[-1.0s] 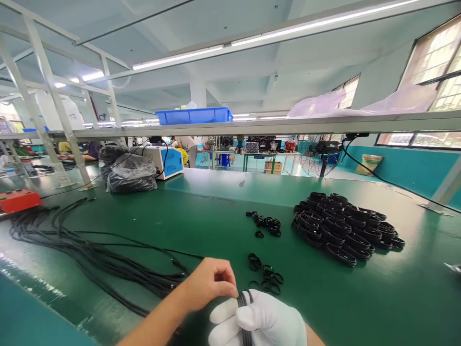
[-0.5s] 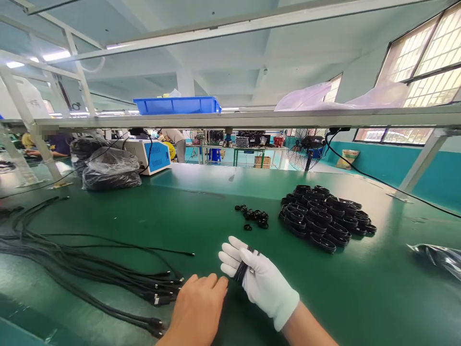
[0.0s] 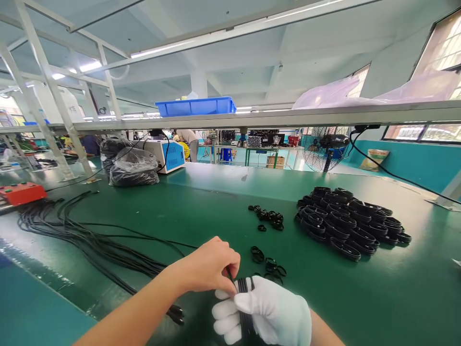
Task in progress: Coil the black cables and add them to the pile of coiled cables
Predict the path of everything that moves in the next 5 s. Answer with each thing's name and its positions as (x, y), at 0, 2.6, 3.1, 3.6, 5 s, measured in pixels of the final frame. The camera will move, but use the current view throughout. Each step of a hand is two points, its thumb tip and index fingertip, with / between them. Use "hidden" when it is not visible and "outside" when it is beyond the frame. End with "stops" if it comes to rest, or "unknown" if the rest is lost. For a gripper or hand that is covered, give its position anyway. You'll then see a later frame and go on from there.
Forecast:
black cable: (245, 306) (245, 311) (246, 295) (244, 297) (249, 287)
left hand: (236, 292)/(229, 279) (233, 294)/(253, 298) (236, 283)/(251, 294) (235, 281)/(239, 277) (228, 291)/(233, 293)

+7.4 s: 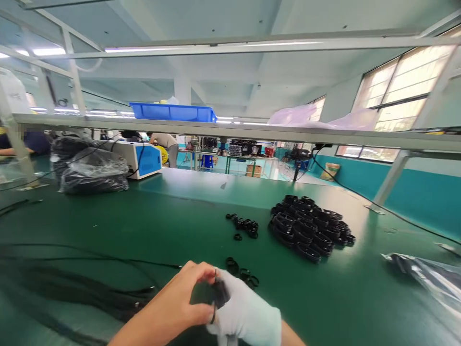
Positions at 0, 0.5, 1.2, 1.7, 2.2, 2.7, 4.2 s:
black cable: (223, 306) (209, 290) (218, 291) (222, 298) (217, 301) (210, 292) (210, 292)
right hand: (203, 329)/(197, 280) (206, 310)/(213, 267) (219, 327)/(213, 291) (219, 331)/(210, 293) (221, 318)/(194, 304) (201, 306)/(199, 284) (200, 322)/(195, 295)

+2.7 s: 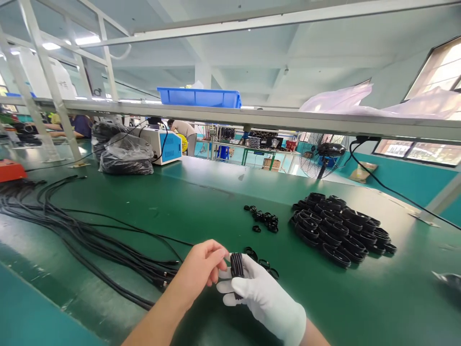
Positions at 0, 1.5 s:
left hand: (231, 251)/(231, 258) (228, 275)/(230, 282)
right hand: (232, 284)/(226, 263) (231, 298)/(222, 273)

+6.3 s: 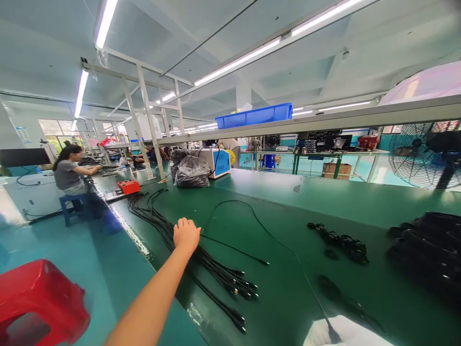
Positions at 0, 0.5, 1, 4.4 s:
black cable: hidden hidden (269, 260) (359, 309)
bunch of long black cables: (189, 248) (186, 244) (201, 237) (201, 237)
left hand: (201, 228)/(197, 221) (205, 231)/(203, 224) (321, 312)/(326, 315) (308, 283)/(311, 301)

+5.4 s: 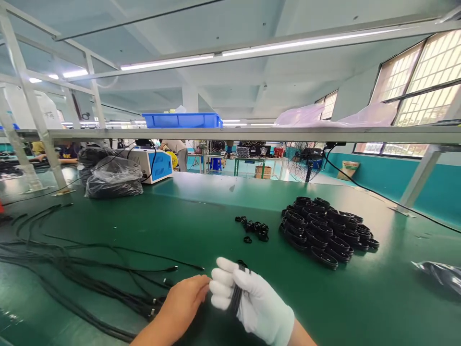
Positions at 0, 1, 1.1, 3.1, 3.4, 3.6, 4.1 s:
black cable: (236, 293) (226, 329) (228, 326) (248, 334) (240, 336) (221, 331) (226, 314)
left hand: (210, 285)/(214, 297) (215, 292)/(216, 291) (212, 272)/(217, 277) (230, 322)/(248, 314) (230, 325)/(246, 319) (215, 308)/(235, 312) (217, 302)/(233, 307)
right hand: (240, 274)/(228, 269) (213, 319)/(204, 326) (215, 311)/(204, 322) unknown

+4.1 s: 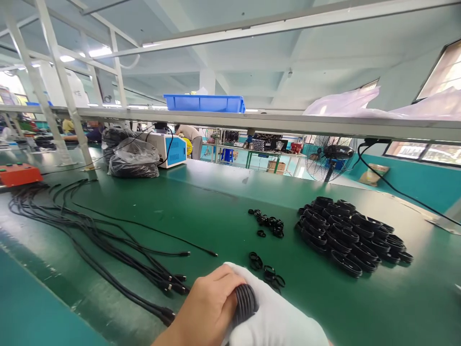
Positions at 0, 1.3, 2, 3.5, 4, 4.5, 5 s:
black cable: (245, 303) (235, 321) (253, 303) (264, 276) (248, 297) (252, 279) (265, 293)
left hand: (235, 289)/(252, 297) (220, 302)/(235, 308) (231, 294)/(243, 271) (230, 293)/(238, 292) (243, 328)/(254, 296) unknown

